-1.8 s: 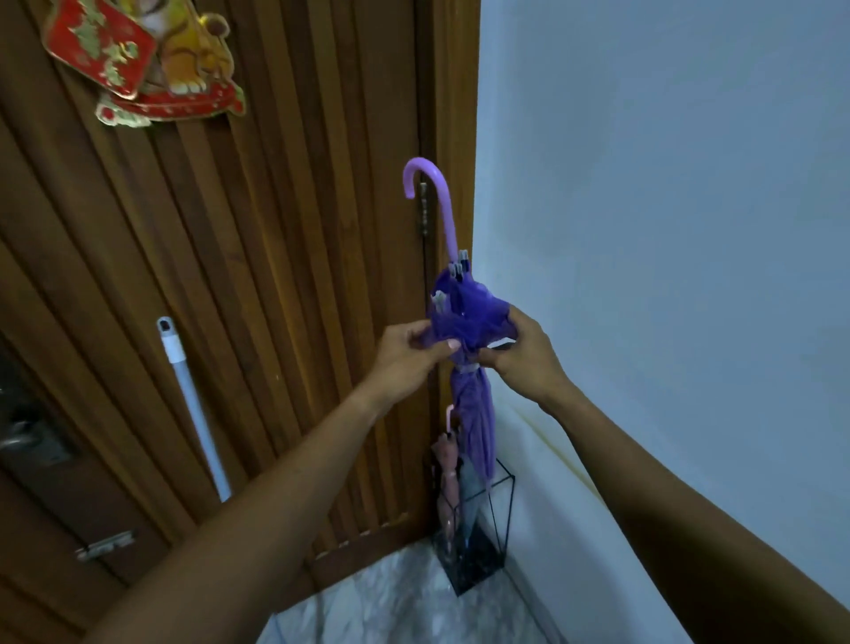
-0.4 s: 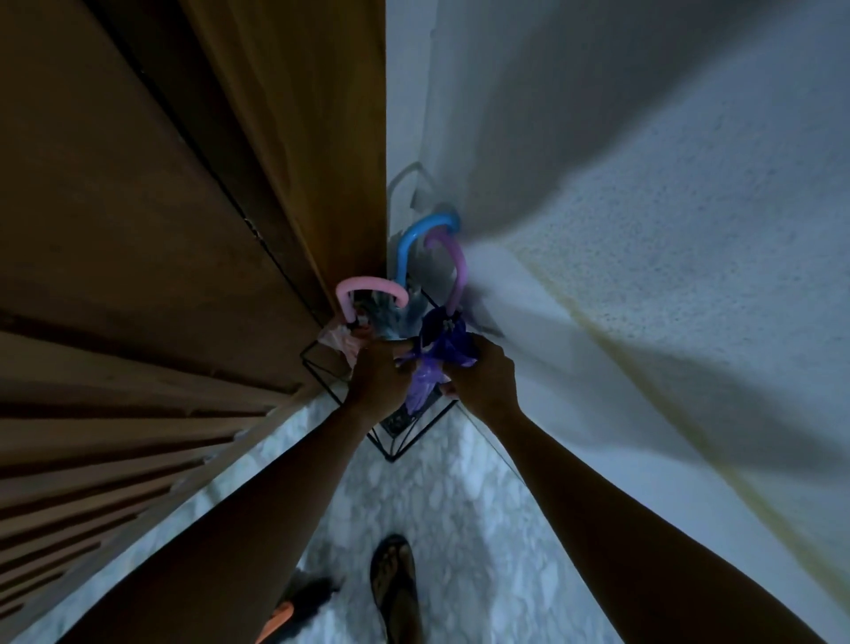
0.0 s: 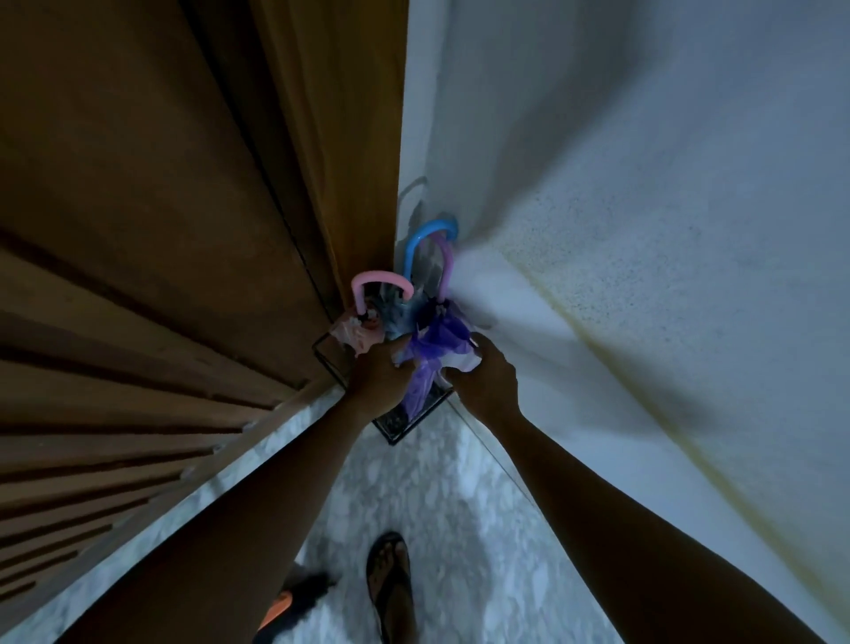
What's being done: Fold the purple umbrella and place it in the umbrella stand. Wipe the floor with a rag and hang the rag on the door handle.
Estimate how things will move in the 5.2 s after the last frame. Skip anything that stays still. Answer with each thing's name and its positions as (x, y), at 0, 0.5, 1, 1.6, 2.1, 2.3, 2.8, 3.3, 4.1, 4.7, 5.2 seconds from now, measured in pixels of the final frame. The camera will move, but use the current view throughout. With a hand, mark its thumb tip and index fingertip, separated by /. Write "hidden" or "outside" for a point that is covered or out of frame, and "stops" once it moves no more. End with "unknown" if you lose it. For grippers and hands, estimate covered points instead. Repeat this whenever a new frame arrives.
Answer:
green striped rag: hidden hidden hidden hidden hidden hidden hidden hidden outside (440, 536) (438, 499)
left hand: (418, 363)/(420, 340) outside/(249, 588) unknown
right hand: (444, 373)/(465, 339) (382, 615)/(408, 519) unknown

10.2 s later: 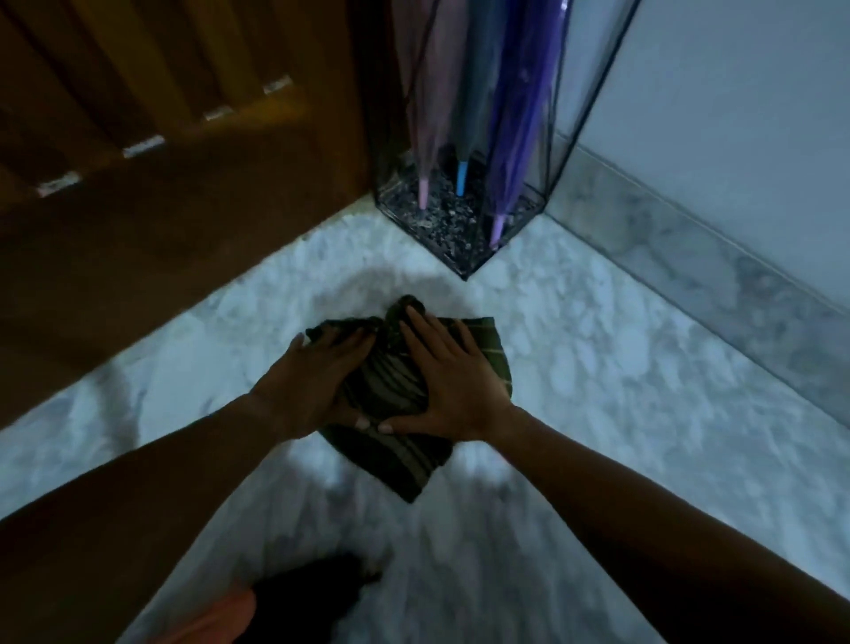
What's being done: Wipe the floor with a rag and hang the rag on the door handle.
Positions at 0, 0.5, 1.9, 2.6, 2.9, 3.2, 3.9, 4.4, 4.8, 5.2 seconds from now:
green striped rag: (396, 388) (652, 394) (425, 339) (533, 284) (553, 279) (610, 329) (510, 417) (511, 420) (511, 382) (614, 531)
left hand: (383, 424)/(375, 326) (620, 413)/(636, 342) (412, 383)/(392, 298) (502, 310)/(491, 294) (533, 299)/(523, 257) (588, 346)/(595, 300) (454, 432)/(481, 384) (493, 396)/(491, 349) (487, 327)/(485, 335) (560, 473)/(573, 496)
right hand: (384, 423)/(406, 322) (642, 400)/(694, 344) (416, 360)/(432, 286) (521, 291)/(544, 235) (552, 285)/(576, 239) (606, 331)/(640, 290) (508, 424)/(548, 360) (520, 354)/(508, 334) (536, 314)/(524, 318) (637, 480)/(636, 479)

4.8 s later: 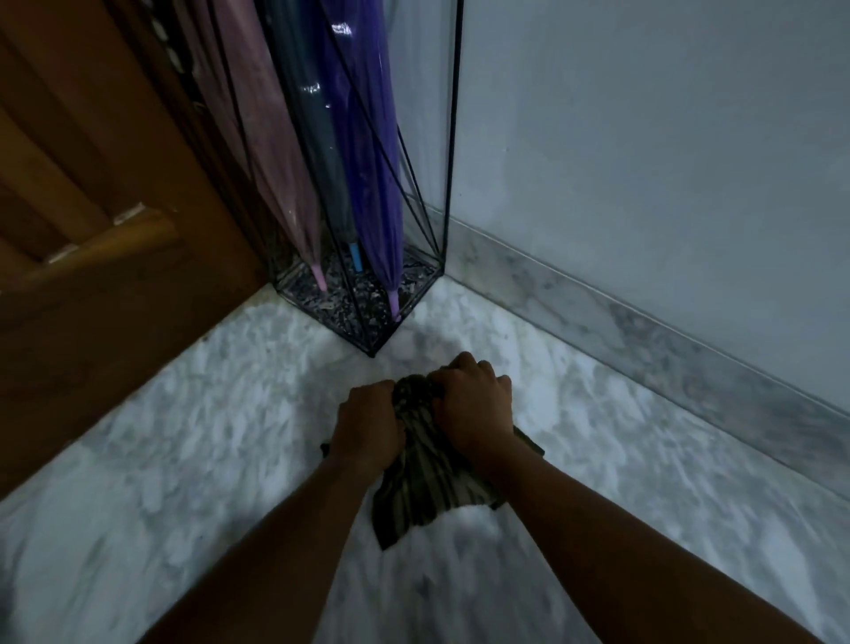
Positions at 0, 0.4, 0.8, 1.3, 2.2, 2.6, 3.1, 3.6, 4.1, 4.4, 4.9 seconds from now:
green striped rag: (425, 458) (518, 612) (703, 346) hidden hidden hidden hidden hidden hidden hidden hidden
left hand: (394, 405)/(394, 413) (466, 563)/(478, 588) unknown
right hand: (439, 385)/(432, 388) (544, 554)/(547, 550) unknown

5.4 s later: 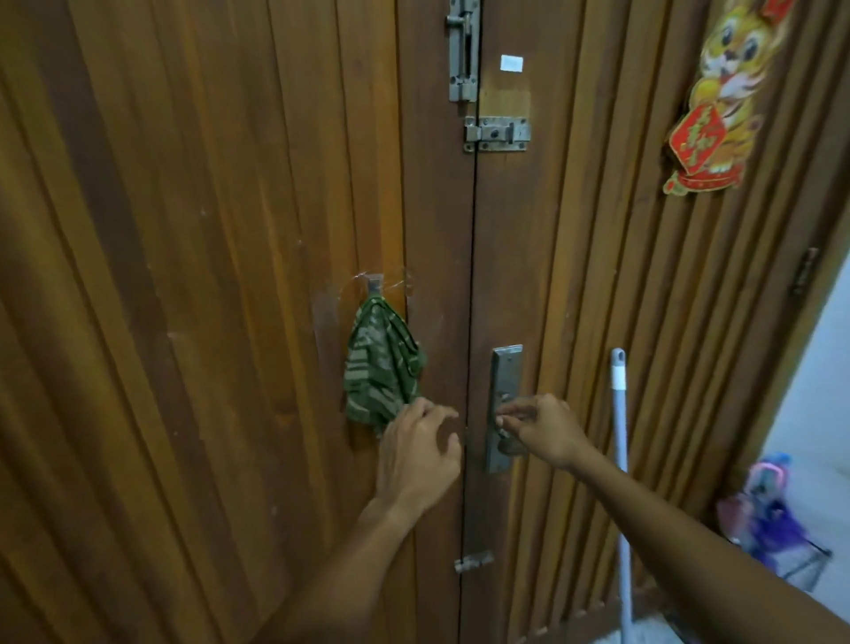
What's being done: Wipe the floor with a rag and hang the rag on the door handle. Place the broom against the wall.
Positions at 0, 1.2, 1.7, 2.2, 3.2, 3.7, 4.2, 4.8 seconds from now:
broom with grey handle and orange head: (623, 531) (642, 490) (644, 492) (695, 523) outside outside outside outside
left hand: (456, 429)/(456, 411) (623, 461)/(618, 460) (632, 463)/(631, 463) (685, 484)/(677, 497) outside outside outside outside
right hand: (497, 419)/(494, 416) (615, 415)/(613, 420) (622, 433)/(612, 429) (678, 446)/(678, 451) outside outside outside outside

